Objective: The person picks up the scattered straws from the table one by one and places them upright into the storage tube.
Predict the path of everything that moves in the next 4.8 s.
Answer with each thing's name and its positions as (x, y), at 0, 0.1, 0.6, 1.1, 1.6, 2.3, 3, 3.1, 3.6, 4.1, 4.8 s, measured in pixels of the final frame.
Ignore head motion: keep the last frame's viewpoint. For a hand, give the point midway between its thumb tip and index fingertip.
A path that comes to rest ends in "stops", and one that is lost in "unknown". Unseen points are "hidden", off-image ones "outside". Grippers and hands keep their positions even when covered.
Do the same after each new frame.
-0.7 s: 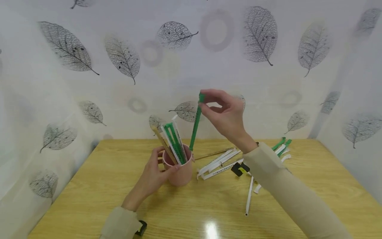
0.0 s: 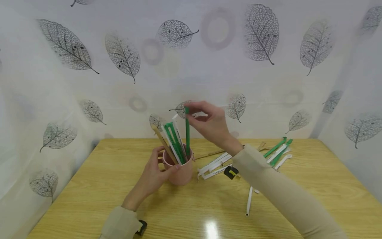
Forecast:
green wrapped straw: (187, 134) (187, 136) (187, 143) (187, 145) (178, 140) stops
white wrapped straw: (250, 197) (250, 197) (250, 197) (250, 197) (250, 197) (250, 197) (251, 201) (249, 201) (236, 196) (231, 174) (222, 139)
right hand: (186, 112) (186, 114) (184, 127) (185, 128) (199, 146) (242, 200) (249, 209) (247, 209) (235, 197) (224, 171) (226, 122)

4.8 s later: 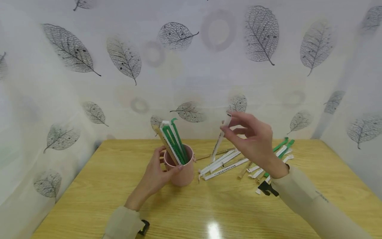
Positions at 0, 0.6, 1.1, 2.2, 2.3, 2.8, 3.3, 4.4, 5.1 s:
white wrapped straw: (220, 139) (198, 128) (193, 134) (190, 146) (190, 146) (177, 143) stops
white wrapped straw: (228, 169) (228, 169) (228, 169) (228, 169) (228, 169) (228, 169) (212, 174) (240, 166) (222, 164)
right hand: (225, 123) (205, 112) (196, 116) (187, 135) (187, 135) (193, 134) (209, 174) (207, 179) (209, 160)

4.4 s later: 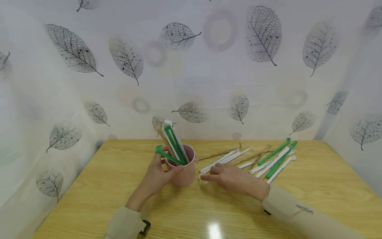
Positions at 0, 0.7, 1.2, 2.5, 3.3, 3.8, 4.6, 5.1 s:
white wrapped straw: (242, 167) (224, 164) (221, 147) (193, 122) (191, 142) (191, 146) (190, 142) (190, 142)
right hand: (209, 179) (211, 161) (216, 129) (194, 99) (190, 126) (190, 134) (199, 132) (212, 163)

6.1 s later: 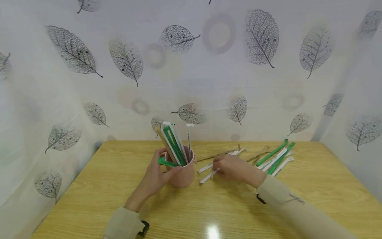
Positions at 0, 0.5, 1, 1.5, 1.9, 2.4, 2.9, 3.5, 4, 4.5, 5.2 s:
white wrapped straw: (238, 152) (211, 156) (226, 141) (223, 138) (209, 130) (193, 136) (191, 144) (190, 144) stops
right hand: (217, 173) (213, 156) (216, 138) (218, 122) (211, 109) (192, 117) (190, 131) (191, 136) (208, 145) (249, 169) (247, 175)

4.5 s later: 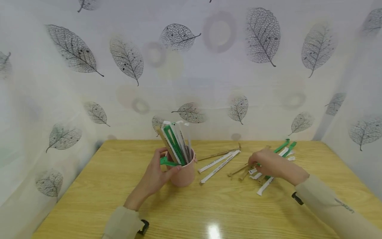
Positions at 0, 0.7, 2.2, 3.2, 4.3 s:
white wrapped straw: (282, 152) (275, 156) (253, 143) (217, 131) (193, 144)
right hand: (250, 169) (248, 175) (258, 131) (223, 111) (194, 125)

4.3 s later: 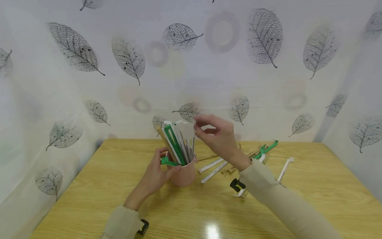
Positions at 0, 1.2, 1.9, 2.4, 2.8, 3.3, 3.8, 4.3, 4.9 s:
white wrapped straw: (218, 169) (218, 169) (211, 174) (212, 181) (213, 182) (225, 166) (214, 152) (228, 143) (218, 134)
right hand: (195, 125) (201, 132) (211, 176) (213, 183) (214, 183) (211, 172) (214, 152) (224, 139) (219, 117)

